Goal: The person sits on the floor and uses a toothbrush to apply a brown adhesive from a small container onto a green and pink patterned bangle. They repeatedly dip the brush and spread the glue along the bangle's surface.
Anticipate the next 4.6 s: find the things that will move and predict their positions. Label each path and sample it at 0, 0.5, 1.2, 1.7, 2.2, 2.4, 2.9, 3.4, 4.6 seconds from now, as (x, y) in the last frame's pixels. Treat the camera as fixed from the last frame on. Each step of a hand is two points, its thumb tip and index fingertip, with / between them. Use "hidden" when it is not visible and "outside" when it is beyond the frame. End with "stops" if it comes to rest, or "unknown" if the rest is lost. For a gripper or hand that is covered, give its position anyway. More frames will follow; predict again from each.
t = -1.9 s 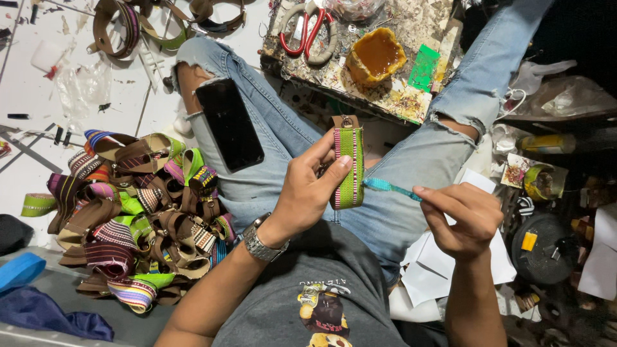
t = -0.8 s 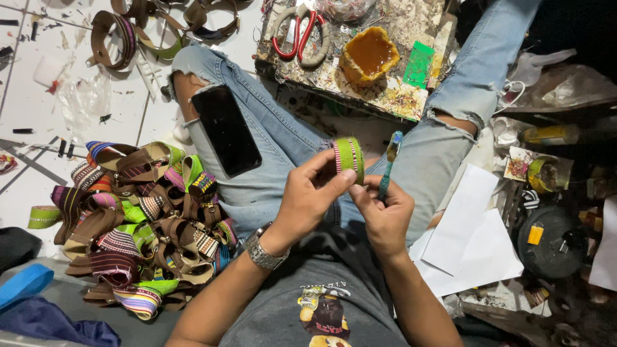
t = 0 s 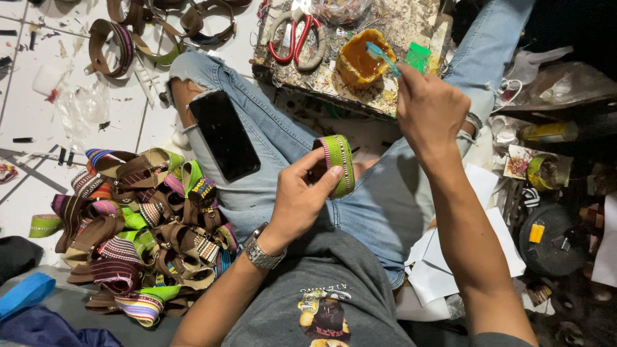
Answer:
teal toothbrush: (391, 66) (400, 77) (391, 171) (393, 181) (394, 198) (415, 184) (385, 170) (388, 164) (401, 169)
left hand: (339, 167)/(340, 147) (335, 162)/(335, 144) (336, 160)/(340, 144) (335, 159)/(339, 141) (332, 154)/(335, 138) (334, 156)/(337, 139) (349, 168)/(348, 144) (341, 164)/(341, 140) (340, 166)/(341, 139)
right hand: (399, 76)/(398, 69) (415, 98)/(412, 88) (395, 180)/(393, 169) (400, 186)/(396, 177) (404, 203)/(400, 194) (418, 192)/(408, 180) (355, 190)/(359, 181) (397, 175)/(392, 162) (414, 179)/(408, 166)

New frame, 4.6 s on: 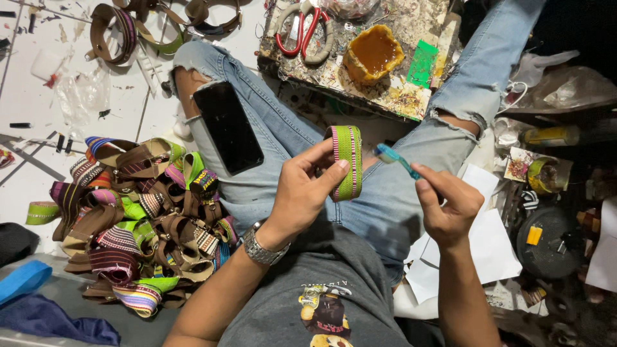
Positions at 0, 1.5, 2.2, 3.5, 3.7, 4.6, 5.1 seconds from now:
green and pink patterned bangle: (346, 163) (347, 164) (342, 162) (339, 151) (337, 152) (332, 148) (339, 152)
teal toothbrush: (407, 168) (399, 182) (396, 191) (407, 81) (398, 72) (410, 109) (401, 171)
left hand: (347, 162)/(349, 135) (346, 161)/(346, 134) (343, 157)/(343, 130) (340, 158)/(337, 133) (340, 157)/(336, 133) (336, 151)/(330, 126) (342, 154)/(338, 129)
right hand: (419, 177)/(414, 164) (409, 192)/(404, 180) (410, 198)/(407, 188) (417, 99)/(417, 89) (407, 83)/(405, 77) (419, 126)/(417, 113) (408, 182)/(406, 173)

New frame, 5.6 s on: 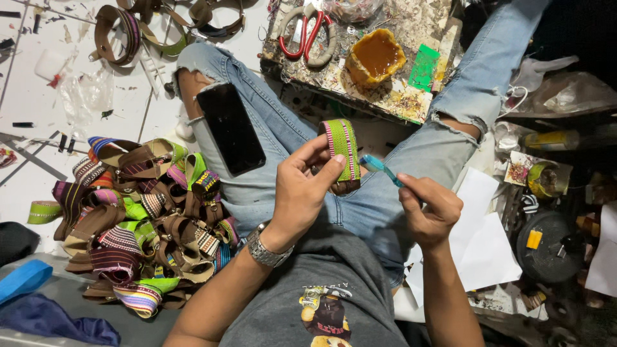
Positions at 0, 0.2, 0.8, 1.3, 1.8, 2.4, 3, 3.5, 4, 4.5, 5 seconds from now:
green and pink patterned bangle: (341, 155) (340, 154) (345, 157) (341, 156) (338, 155) (348, 161) (347, 161) (347, 157) (357, 169) stops
teal toothbrush: (392, 177) (399, 186) (403, 170) (399, 188) (396, 187) (407, 162) (399, 186) (417, 182) (411, 160) (405, 174) (408, 172)
left hand: (344, 156)/(340, 131) (342, 156)/(338, 132) (346, 161)/(341, 135) (344, 160)/(339, 134) (342, 157)/(336, 130) (350, 166)/(344, 139) (347, 166)/(342, 138) (348, 170)/(339, 133) (357, 183)/(350, 138) stops
right hand: (400, 185)/(399, 175) (406, 193)/(406, 184) (418, 178)/(414, 172) (417, 190)/(411, 188) (411, 194)/(409, 187) (421, 171)/(421, 165) (413, 191)/(410, 185) (428, 194)/(420, 185) (422, 169)/(419, 159) (420, 183)/(415, 175) (421, 181)/(418, 171)

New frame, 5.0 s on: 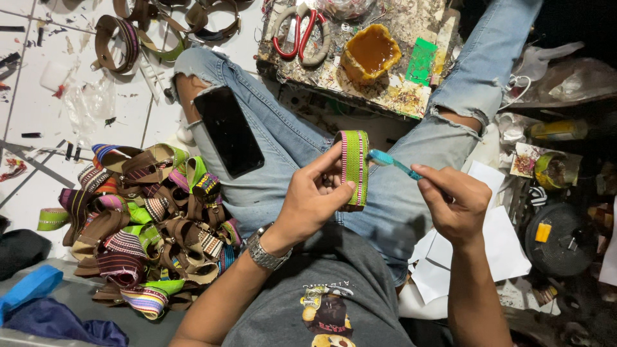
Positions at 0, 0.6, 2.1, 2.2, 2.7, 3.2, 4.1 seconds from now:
green and pink patterned bangle: (353, 170) (344, 161) (341, 149) (348, 156) (363, 184) (364, 199) (359, 193)
teal toothbrush: (404, 169) (400, 194) (457, 176) (430, 172) (409, 160) (416, 171) (402, 200)
left hand: (350, 185)/(345, 140) (345, 174)/(334, 130) (348, 175)/(325, 124) (353, 187)/(333, 131) (360, 228)/(359, 143) (359, 249)/(364, 151) (357, 241)/(357, 144)
right hand: (418, 177)/(414, 167) (416, 198)/(410, 191) (430, 194)/(425, 168) (407, 194)/(397, 170) (415, 177)/(394, 155) (421, 184)/(416, 168) (408, 210)/(403, 193)

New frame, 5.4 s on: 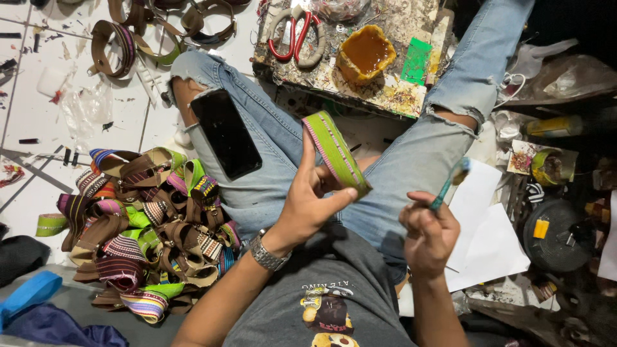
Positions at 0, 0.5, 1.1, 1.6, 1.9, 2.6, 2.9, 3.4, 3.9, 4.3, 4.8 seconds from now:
green and pink patterned bangle: (335, 154) (342, 153) (361, 160) (350, 173) (339, 172) (330, 164) (331, 164) (330, 170) (332, 168) stops
teal toothbrush: (445, 189) (400, 173) (416, 160) (390, 151) (394, 134) (408, 90) (392, 68) (387, 59) (386, 59) (390, 64) (391, 86)
left hand: (354, 198)/(306, 129) (356, 173)/(321, 143) (332, 180)/(335, 188) (356, 180)/(361, 156) (345, 176)/(351, 157) (337, 175)/(334, 143) (338, 171)/(338, 146) (332, 168)/(337, 149) (331, 162)/(337, 149) (331, 165)/(336, 149) (337, 164)/(335, 145)
right hand: (424, 213)/(410, 191) (372, 190)/(356, 173) (381, 173)/(378, 172) (361, 165)/(363, 163) (387, 155)/(372, 147) (420, 106)/(418, 93) (404, 82)/(401, 72) (400, 72)/(395, 62) (399, 73)/(394, 64) (407, 75)/(399, 68) (402, 104)/(402, 92)

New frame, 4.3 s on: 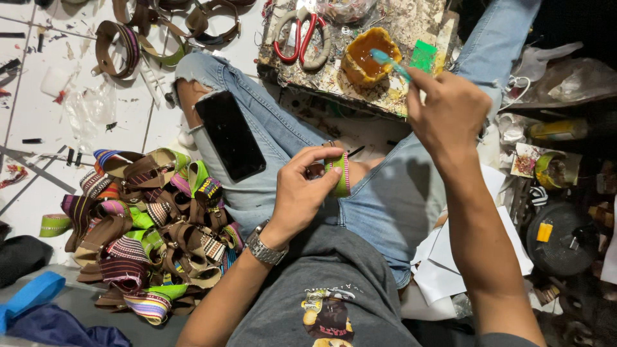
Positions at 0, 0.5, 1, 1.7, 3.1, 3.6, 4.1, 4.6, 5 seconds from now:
green and pink patterned bangle: (336, 172) (340, 170) (338, 170) (347, 177) stops
teal toothbrush: (397, 67) (398, 90) (428, 102) (392, 171) (399, 183) (393, 189) (398, 178) (397, 184) (395, 193)
left hand: (338, 169)/(343, 153) (344, 168)/(342, 149) (341, 165)/(338, 138) (347, 167)/(342, 143) (349, 171)/(345, 148) (350, 170)/(344, 144) (353, 173)/(348, 147) (350, 173)/(346, 147) (347, 170)/(342, 144)
right hand: (414, 79)/(406, 72) (408, 108)/(409, 96) (434, 127)/(435, 111) (399, 188)/(391, 174) (410, 193)/(405, 178) (399, 196)/(393, 181) (410, 188)/(407, 173) (413, 194)/(406, 181) (411, 201)/(404, 188)

